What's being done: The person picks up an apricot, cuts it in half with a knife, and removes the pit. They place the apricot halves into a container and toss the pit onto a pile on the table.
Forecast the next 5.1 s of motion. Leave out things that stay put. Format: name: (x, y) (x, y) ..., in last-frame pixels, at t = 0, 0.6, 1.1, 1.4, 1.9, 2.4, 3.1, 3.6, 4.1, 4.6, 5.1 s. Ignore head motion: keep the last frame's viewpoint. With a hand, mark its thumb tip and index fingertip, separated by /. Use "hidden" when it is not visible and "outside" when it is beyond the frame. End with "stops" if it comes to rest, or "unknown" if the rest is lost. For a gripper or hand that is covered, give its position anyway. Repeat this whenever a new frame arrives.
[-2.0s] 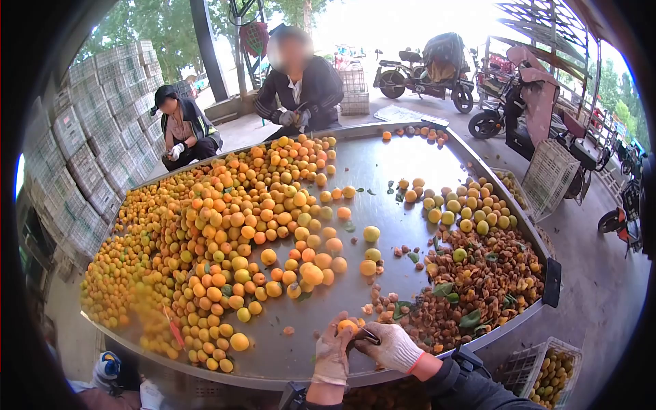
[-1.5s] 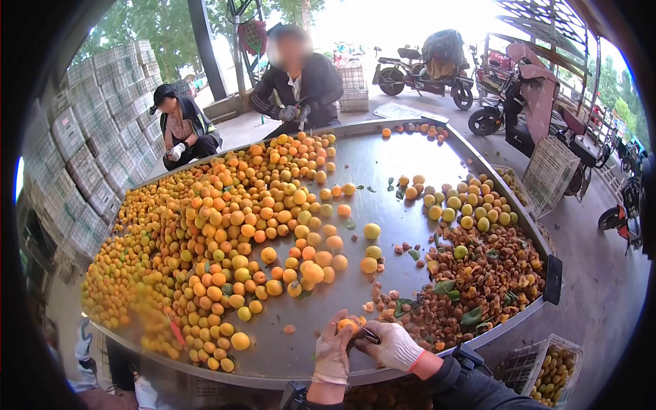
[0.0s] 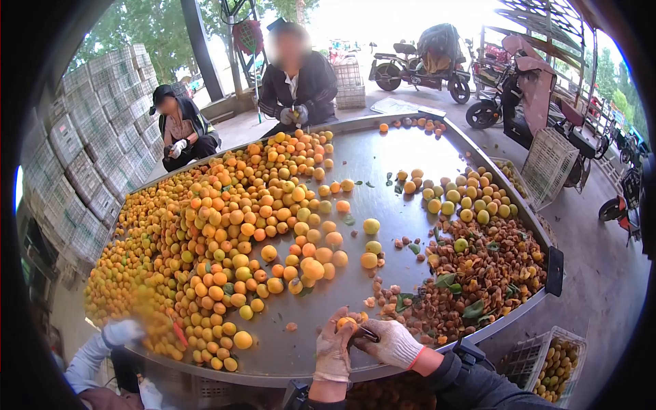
small curved-blade knife: (366, 332) (369, 331) (366, 332) (373, 322) (369, 323) (383, 310) (372, 323) (379, 319) (371, 332) stops
orange apricot: (345, 324) (338, 325) (332, 326) (328, 326) (336, 318) (357, 321) (342, 315) (349, 318) (347, 316) (362, 322) (358, 323)
left hand: (351, 322)/(346, 311) (363, 329)/(361, 320) (358, 328)/(356, 323) (310, 316)/(329, 310) (325, 321)/(334, 304) (363, 336)/(354, 306) (335, 327)/(336, 304) (349, 327)/(346, 307) (343, 328)/(342, 305) (364, 331)/(353, 309) (372, 329)/(356, 312)
right hand: (358, 344)/(360, 331) (363, 338)/(363, 328) (362, 339)/(363, 330) (365, 333)/(366, 324) (360, 334)/(359, 328) (370, 325)/(369, 318) (362, 335)/(360, 326) (368, 330)/(367, 322) (366, 340)/(360, 324) (368, 332)/(363, 323) (366, 339)/(356, 326)

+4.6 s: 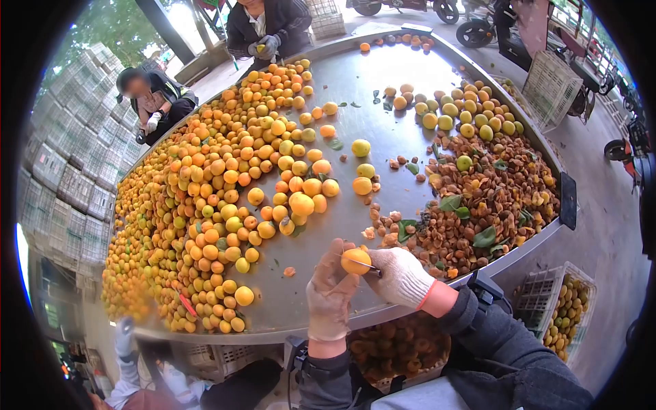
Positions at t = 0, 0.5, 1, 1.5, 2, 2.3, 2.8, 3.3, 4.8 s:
small curved-blade knife: (370, 269) (368, 270) (366, 276) (367, 272) (367, 272) (370, 276) (393, 251) (446, 220) (465, 189)
orange apricot: (356, 261) (352, 264) (350, 268) (349, 267) (351, 267) (349, 264) (339, 265) (373, 273) (358, 255)
left hand: (359, 273)/(345, 246) (368, 270)/(348, 250) (370, 274)/(348, 252) (369, 271)/(346, 250) (374, 274)/(353, 251) (362, 270)/(344, 249) (328, 262)/(338, 239) (356, 255)/(377, 252) (359, 249)/(354, 242)
right hand: (367, 272)/(359, 262) (366, 279)/(353, 265) (357, 279)/(349, 271) (356, 280)/(346, 271) (357, 283)/(347, 275) (360, 273)/(357, 262) (379, 263)/(367, 262) (406, 224)/(402, 213) (438, 191)/(433, 181)

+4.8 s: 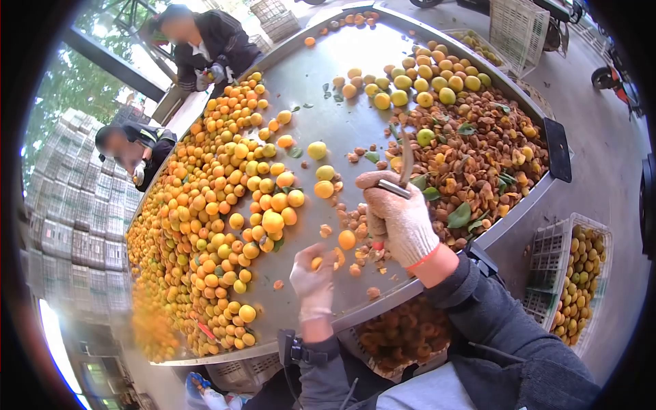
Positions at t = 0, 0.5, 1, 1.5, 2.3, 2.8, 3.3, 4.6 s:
small curved-blade knife: (402, 180) (432, 166) (458, 155) (466, 138) (406, 186) (318, 285) (318, 282) (330, 284)
yellow-orange apricot: (324, 189) (324, 189) (324, 189) (318, 212) (305, 263) (282, 283) (286, 281) (301, 284)
left hand: (324, 256)/(320, 249) (338, 277)/(332, 257) (352, 273)/(315, 237) (343, 172)/(328, 167) (300, 271)/(296, 250) (272, 293)/(280, 270) (286, 288)/(286, 268) (316, 291)/(299, 270)
right hand: (368, 192)/(362, 182) (401, 171)/(391, 164) (425, 155)/(417, 145) (440, 140)/(427, 131) (377, 205)/(370, 195) (319, 296)/(311, 293) (319, 292)/(314, 288) (321, 291)/(314, 280)

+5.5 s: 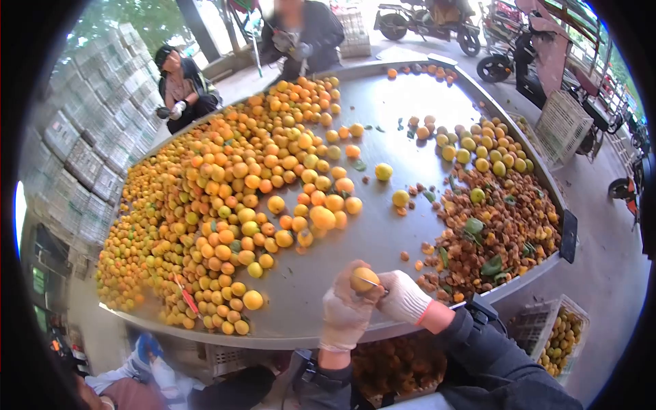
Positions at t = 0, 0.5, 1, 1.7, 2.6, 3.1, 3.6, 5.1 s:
small curved-blade knife: (375, 285) (375, 284) (376, 285) (376, 286) (375, 284) (389, 272) (399, 287) (428, 233)
yellow-orange apricot: (364, 279) (363, 278) (366, 280) (365, 281) (350, 275) (370, 282) (353, 291) hidden
left hand: (384, 287)/(361, 265) (380, 283)/(360, 264) (384, 289)/(359, 266) (384, 285)/(362, 265) (371, 285)/(355, 259) (384, 293)/(373, 262) (355, 295)/(364, 270) (351, 273)/(355, 265)
right hand: (369, 295)/(365, 290) (367, 290)/(364, 287) (367, 295)/(362, 292) (372, 299)/(364, 292) (377, 308)/(368, 306) (379, 283)/(376, 265) (393, 309)/(384, 311) (399, 241)/(395, 232)

